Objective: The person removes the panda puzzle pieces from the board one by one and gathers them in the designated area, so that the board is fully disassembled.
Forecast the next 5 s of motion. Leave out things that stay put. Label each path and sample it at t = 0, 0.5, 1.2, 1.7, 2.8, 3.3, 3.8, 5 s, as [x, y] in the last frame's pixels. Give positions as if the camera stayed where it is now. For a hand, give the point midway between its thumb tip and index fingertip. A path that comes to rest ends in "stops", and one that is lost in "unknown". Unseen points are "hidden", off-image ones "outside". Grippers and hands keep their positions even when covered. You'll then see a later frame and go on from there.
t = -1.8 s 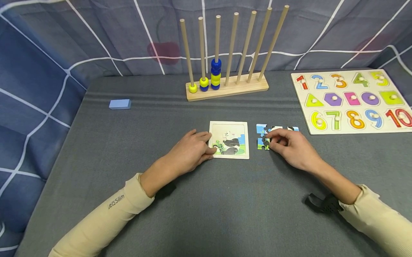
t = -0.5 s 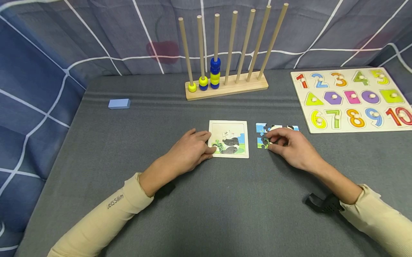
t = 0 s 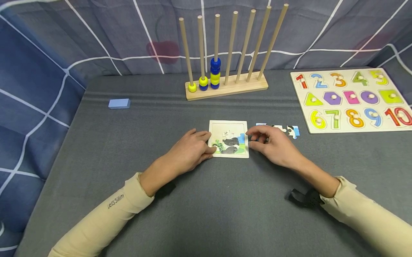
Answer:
black and white panda puzzle piece: [229, 138] [229, 138] [228, 137] [228, 135] [229, 136] [230, 135] [243, 136] [280, 141]
right hand: [247, 140] [228, 136] [227, 137] [227, 136] [228, 136] [229, 135] [241, 137] [280, 142]

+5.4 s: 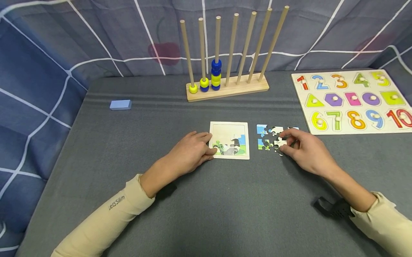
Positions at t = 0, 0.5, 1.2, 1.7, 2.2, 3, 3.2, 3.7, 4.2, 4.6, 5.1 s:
right hand: [280, 143] [280, 144] [281, 143] [267, 141] [238, 139] [237, 141] [237, 141] [238, 140] [238, 138] [239, 136] [245, 140]

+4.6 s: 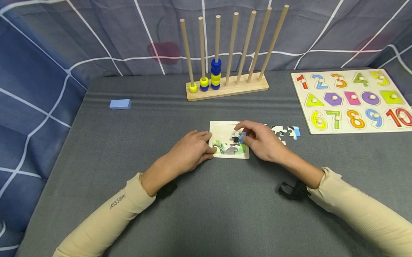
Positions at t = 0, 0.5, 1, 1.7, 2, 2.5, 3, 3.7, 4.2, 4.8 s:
blue, black and white panda puzzle piece: [239, 138] [246, 141] [276, 141] [299, 144] [298, 144] [297, 144] stops
right hand: [239, 135] [245, 139] [274, 140] [299, 145] [297, 146] [297, 145] [296, 145] [296, 145] [273, 144] [227, 147]

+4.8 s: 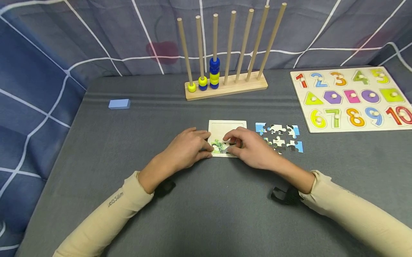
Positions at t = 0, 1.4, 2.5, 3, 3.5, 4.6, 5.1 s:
leafy green corner puzzle piece: [217, 148] [217, 148] [217, 147] [217, 147] [217, 146] [235, 150] [256, 158]
right hand: [225, 146] [218, 146] [217, 146] [217, 145] [217, 144] [238, 147] [258, 153]

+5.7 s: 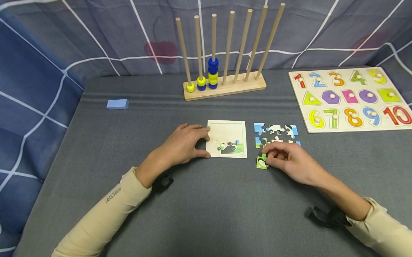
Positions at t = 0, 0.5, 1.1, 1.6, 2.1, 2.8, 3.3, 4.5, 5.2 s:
right hand: [263, 159] [263, 158] [263, 158] [263, 158] [243, 151] [228, 148] [228, 149] [229, 149] [237, 151]

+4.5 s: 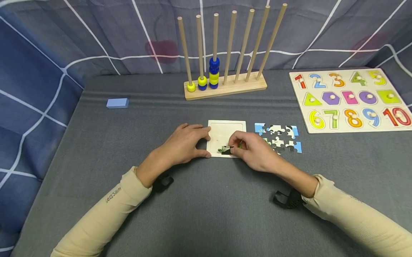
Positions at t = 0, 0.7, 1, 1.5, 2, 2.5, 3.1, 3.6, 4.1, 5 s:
black and green panda puzzle piece: [226, 150] [235, 150] [242, 154] [269, 159] [278, 162] [279, 163] [278, 162] [278, 162] hidden hidden
right hand: [230, 150] [238, 151] [248, 156] [274, 160] [285, 163] [286, 162] [285, 161] [285, 161] [264, 156] [238, 146]

